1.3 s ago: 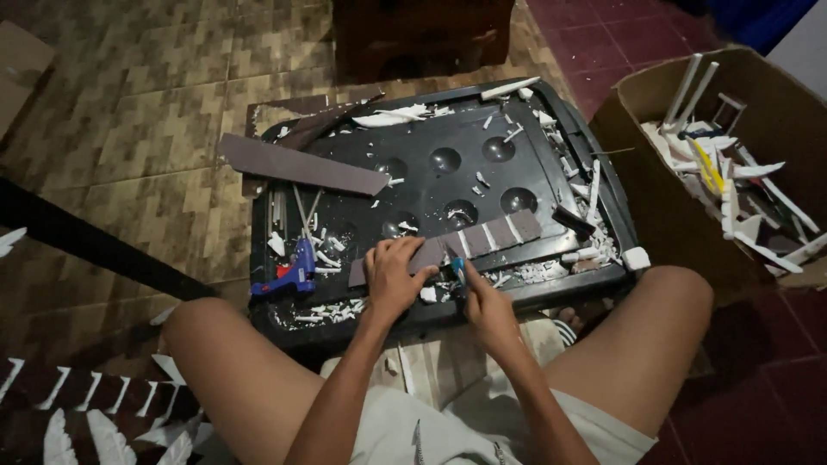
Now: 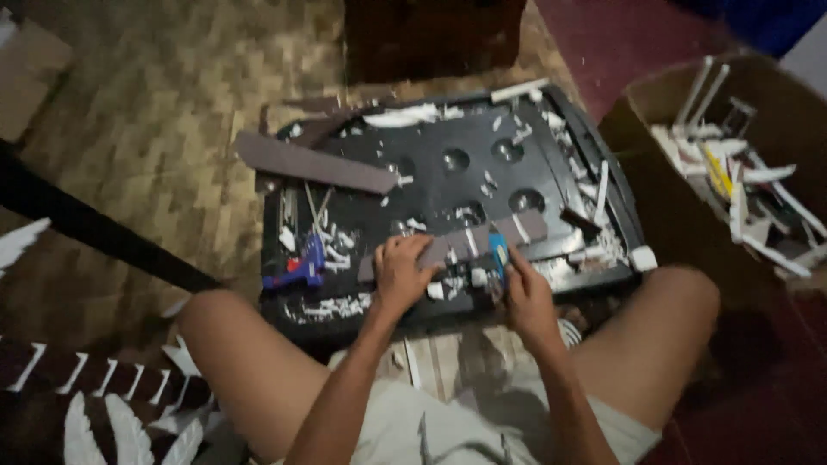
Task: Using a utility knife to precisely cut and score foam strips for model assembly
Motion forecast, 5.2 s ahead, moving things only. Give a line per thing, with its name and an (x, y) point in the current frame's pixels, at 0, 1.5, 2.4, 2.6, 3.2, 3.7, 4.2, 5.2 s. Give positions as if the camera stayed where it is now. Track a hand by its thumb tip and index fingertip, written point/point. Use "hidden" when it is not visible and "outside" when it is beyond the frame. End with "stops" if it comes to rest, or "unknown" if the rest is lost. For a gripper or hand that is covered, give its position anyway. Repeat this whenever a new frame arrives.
blue utility knife: (500, 254) (499, 246) (464, 269) (459, 270) (472, 272) (467, 273) (475, 276) (464, 272)
right hand: (509, 275)/(501, 249) (510, 265)/(503, 242) (474, 298)/(466, 265) (470, 305)/(462, 267) (481, 303)/(472, 265) (477, 306)/(468, 269) (493, 289)/(482, 264) (475, 308)/(466, 269)

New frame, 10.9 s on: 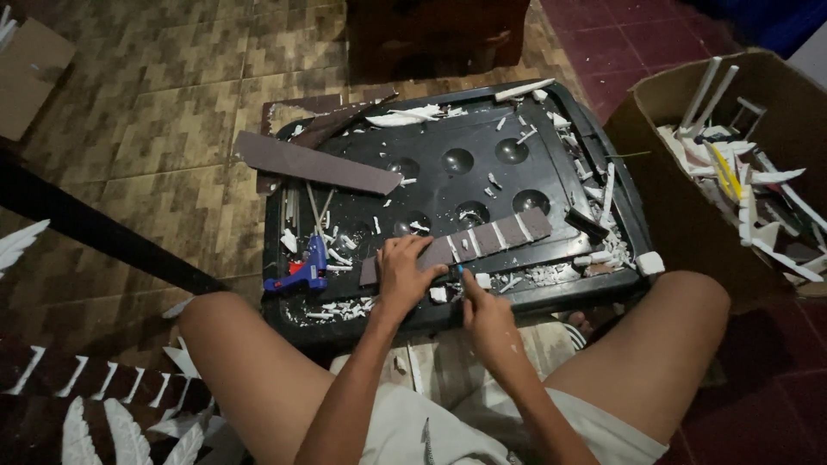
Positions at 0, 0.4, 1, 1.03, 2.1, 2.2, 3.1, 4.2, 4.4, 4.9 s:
blue utility knife: (463, 274) (464, 282) (465, 273) (465, 273) (460, 273) (462, 273) (493, 262) (474, 273) (471, 280) (500, 269)
right hand: (468, 302)/(462, 274) (462, 317)/(458, 274) (473, 313)/(469, 274) (472, 313)/(468, 274) (469, 310)/(466, 275) (469, 307)/(462, 272) (488, 304)/(483, 257) (477, 311)/(477, 271) (482, 311)/(479, 281) (513, 288)/(506, 263)

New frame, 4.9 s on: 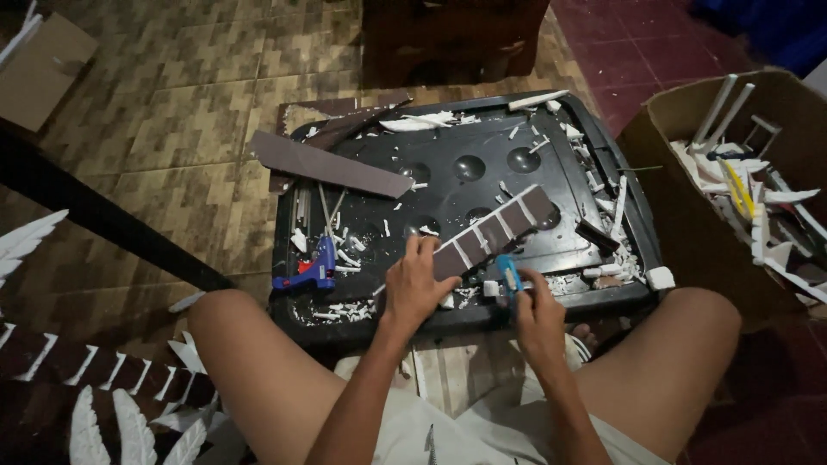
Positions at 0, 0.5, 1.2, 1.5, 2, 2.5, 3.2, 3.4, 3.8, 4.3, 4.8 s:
brown foam strip with white grooves: (468, 247) (457, 223) (472, 264) (463, 257) stops
blue utility knife: (510, 275) (535, 270) (502, 279) (481, 293) (460, 282) (454, 278) (450, 273) (450, 273) (446, 265) (450, 264) (455, 269)
left hand: (457, 284)/(438, 248) (445, 274)/(415, 237) (446, 278)/(443, 263) (440, 266)/(427, 239) (436, 283)/(424, 254) stops
right hand: (523, 295)/(517, 269) (543, 293)/(538, 270) (495, 291)/(498, 292) (468, 306)/(475, 304) (453, 292)/(466, 302) (450, 288)/(459, 299) (447, 284)/(457, 294) (448, 284)/(458, 295) (440, 311)/(452, 299) (475, 314)/(472, 294) (481, 317)/(478, 300)

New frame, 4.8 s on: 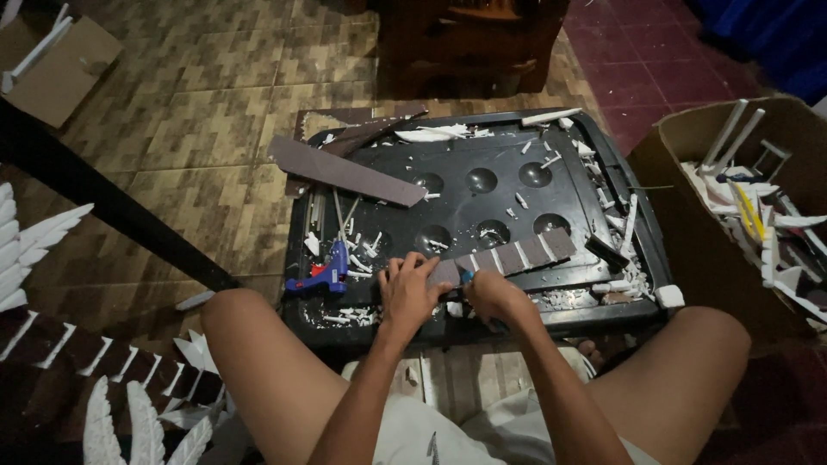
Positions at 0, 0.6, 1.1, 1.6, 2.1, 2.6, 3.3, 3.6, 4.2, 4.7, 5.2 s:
blue utility knife: (467, 278) (472, 288) (476, 295) (478, 296) (471, 263) (469, 272) (469, 276) (465, 274) (468, 279) (474, 290) (472, 291)
right hand: (492, 326)/(488, 310) (489, 329)/(486, 316) (491, 344)/(489, 328) (480, 340)/(489, 334) (481, 312)/(485, 297) (482, 307)/(483, 304) (473, 304)/(480, 302) (462, 311)/(485, 299) (473, 300)/(477, 304) (479, 315)/(483, 316) (482, 325)/(487, 318)

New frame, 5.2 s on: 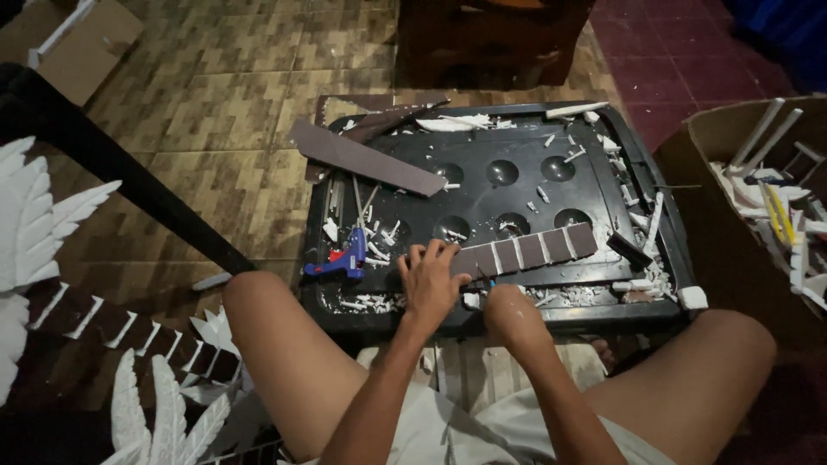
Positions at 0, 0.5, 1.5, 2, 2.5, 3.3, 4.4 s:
blue utility knife: (488, 287) (491, 267) (491, 288) (497, 294) (484, 267) (488, 280) (492, 296)
right hand: (498, 321)/(503, 315) (494, 295)/(502, 294) (495, 321)/(503, 320) (491, 328)/(503, 320) (483, 283)/(495, 293) (493, 319)/(496, 308) (481, 308)/(492, 326)

